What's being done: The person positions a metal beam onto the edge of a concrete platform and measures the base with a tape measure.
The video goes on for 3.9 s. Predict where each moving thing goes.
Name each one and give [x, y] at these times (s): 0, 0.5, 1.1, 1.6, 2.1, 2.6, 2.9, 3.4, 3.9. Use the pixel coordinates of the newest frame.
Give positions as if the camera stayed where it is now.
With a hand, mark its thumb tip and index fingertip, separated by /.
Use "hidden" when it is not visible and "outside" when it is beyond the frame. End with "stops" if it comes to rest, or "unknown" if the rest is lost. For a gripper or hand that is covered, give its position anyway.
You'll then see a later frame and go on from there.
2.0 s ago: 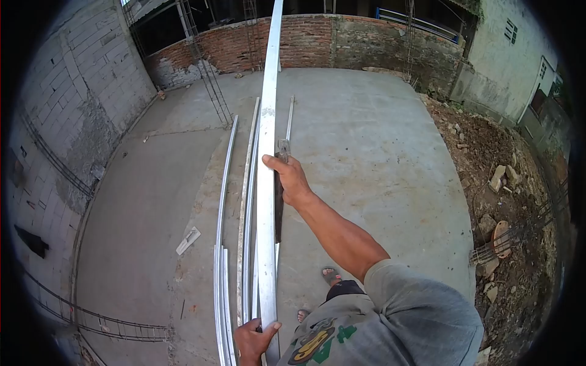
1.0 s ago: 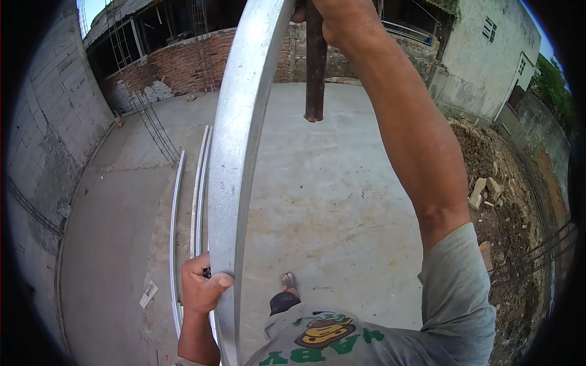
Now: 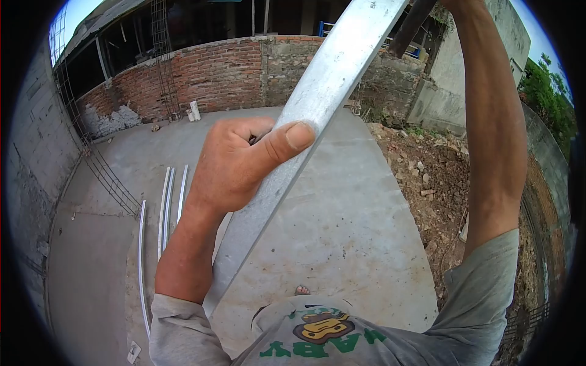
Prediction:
long silver metal beam: [316, 101] [329, 51] [331, 38] [368, 41] [381, 42] [388, 40] stops
claw hammer with dark handle: [411, 26] [398, 13] [389, 6] hidden hidden hidden hidden hidden hidden
left hand: [307, 127]/[285, 162] [328, 35]/[320, 57] [323, 68]/[313, 63] [361, 59]/[356, 57] [378, 54]/[375, 54] [387, 52]/[384, 52] stops

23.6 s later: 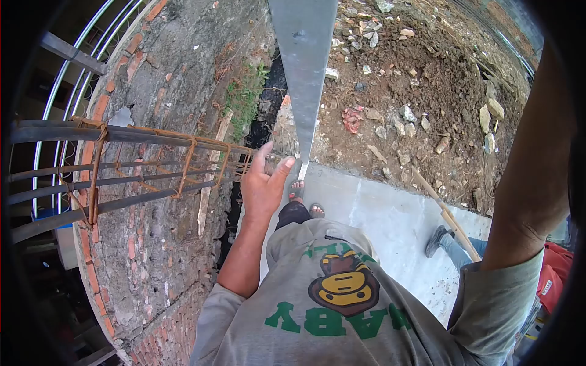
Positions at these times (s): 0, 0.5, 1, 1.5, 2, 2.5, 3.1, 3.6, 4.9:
long silver metal beam: [304, 55] [298, 54] [265, 29] [250, 47] [292, 109] [299, 109] [294, 106] [288, 107] [262, 75]
claw hammer with dark handle: hidden hidden [447, 37] [375, 239] [371, 247] [365, 248] [365, 239] [363, 240] [363, 235]
left hand: [292, 160]/[268, 144] [328, 119]/[301, 101] [324, 109]/[307, 96] [315, 105]/[303, 98] [289, 96]/[271, 92] [301, 93]/[278, 89] [294, 92]/[274, 87] [283, 88]/[263, 85] [305, 104]/[296, 86]

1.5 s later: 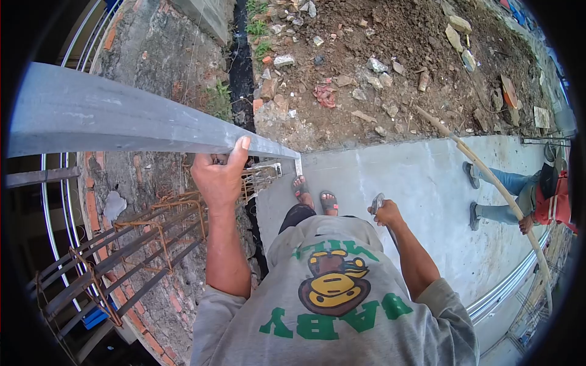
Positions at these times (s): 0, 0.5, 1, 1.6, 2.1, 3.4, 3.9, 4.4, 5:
long silver metal beam: [156, 124] [233, 143] [238, 142] [233, 141] [231, 141] [180, 140] [178, 136] [177, 135] [171, 136]
claw hammer with dark handle: [383, 215] [384, 223] [379, 225] [375, 216] [374, 218] [373, 213] [373, 215] [373, 209] [370, 211]
left hand: [243, 138]/[230, 136] [221, 137]/[207, 138] [227, 132]/[209, 133] [220, 133]/[206, 133] [213, 131]/[198, 133] [235, 140]/[220, 127] stops
right hand: [370, 209]/[375, 214] [383, 227]/[382, 232] [375, 233]/[374, 236] [373, 223]/[372, 224] [373, 225]/[371, 227] [370, 217]/[369, 222] [370, 218]/[369, 224] [369, 214]/[370, 219] [366, 214]/[367, 219]

